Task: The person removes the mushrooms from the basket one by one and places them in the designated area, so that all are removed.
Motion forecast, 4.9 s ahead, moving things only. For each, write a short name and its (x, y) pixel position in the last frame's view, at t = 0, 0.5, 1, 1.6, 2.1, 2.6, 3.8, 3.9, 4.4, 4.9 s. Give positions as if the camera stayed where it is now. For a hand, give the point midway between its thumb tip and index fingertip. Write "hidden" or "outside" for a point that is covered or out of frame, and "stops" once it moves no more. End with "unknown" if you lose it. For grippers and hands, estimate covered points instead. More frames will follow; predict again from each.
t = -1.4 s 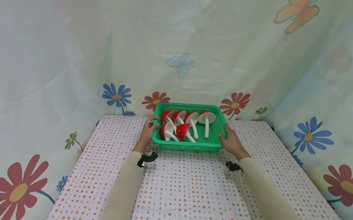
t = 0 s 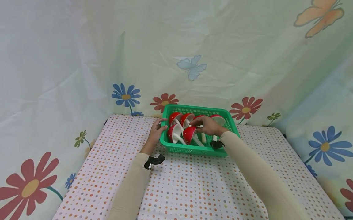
red-capped toy mushroom: (191, 135) (190, 135) (190, 135) (189, 135) (189, 135) (191, 132) (205, 121) (208, 120) (225, 117) (244, 114)
right hand: (199, 128) (198, 129) (197, 128) (196, 128) (194, 128) (196, 125) (215, 111) (218, 111) (237, 107) (256, 106)

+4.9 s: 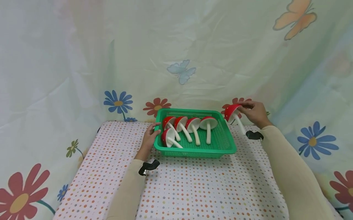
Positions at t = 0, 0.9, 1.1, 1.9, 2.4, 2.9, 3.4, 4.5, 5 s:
red-capped toy mushroom: (234, 114) (233, 123) (232, 123) (229, 125) stops
right hand: (245, 106) (244, 116) (243, 117) (236, 121) (235, 121) (235, 110) (221, 110) (216, 118) (217, 118)

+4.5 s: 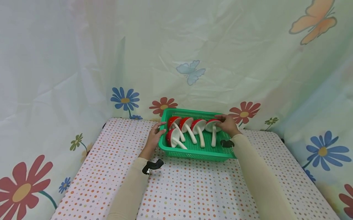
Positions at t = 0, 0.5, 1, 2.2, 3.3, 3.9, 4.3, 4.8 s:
red-capped toy mushroom: (214, 128) (213, 128) (215, 126) (230, 119) (247, 124) (245, 134) (244, 137) (242, 139)
right hand: (222, 120) (224, 121) (225, 118) (242, 109) (259, 115) (257, 125) (255, 128) (252, 131)

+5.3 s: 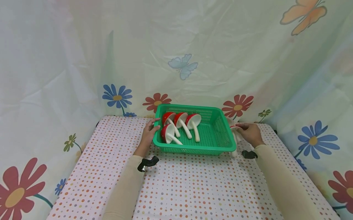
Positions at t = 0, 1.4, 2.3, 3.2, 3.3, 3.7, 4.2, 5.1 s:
right hand: (245, 127) (250, 121) (199, 117) (181, 123) (180, 123) (178, 126) (176, 125) (174, 127)

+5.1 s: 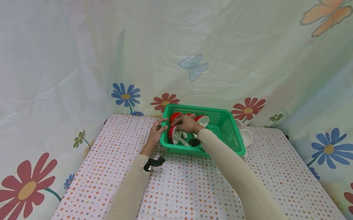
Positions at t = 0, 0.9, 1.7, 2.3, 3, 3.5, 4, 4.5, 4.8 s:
red-capped toy mushroom: (176, 135) (177, 132) (180, 129) (182, 127) (185, 126) (187, 125) (188, 126) (190, 125) (193, 125)
right hand: (181, 127) (182, 124) (186, 121) (190, 119) (192, 116) (194, 116) (196, 117) (199, 116) (201, 117)

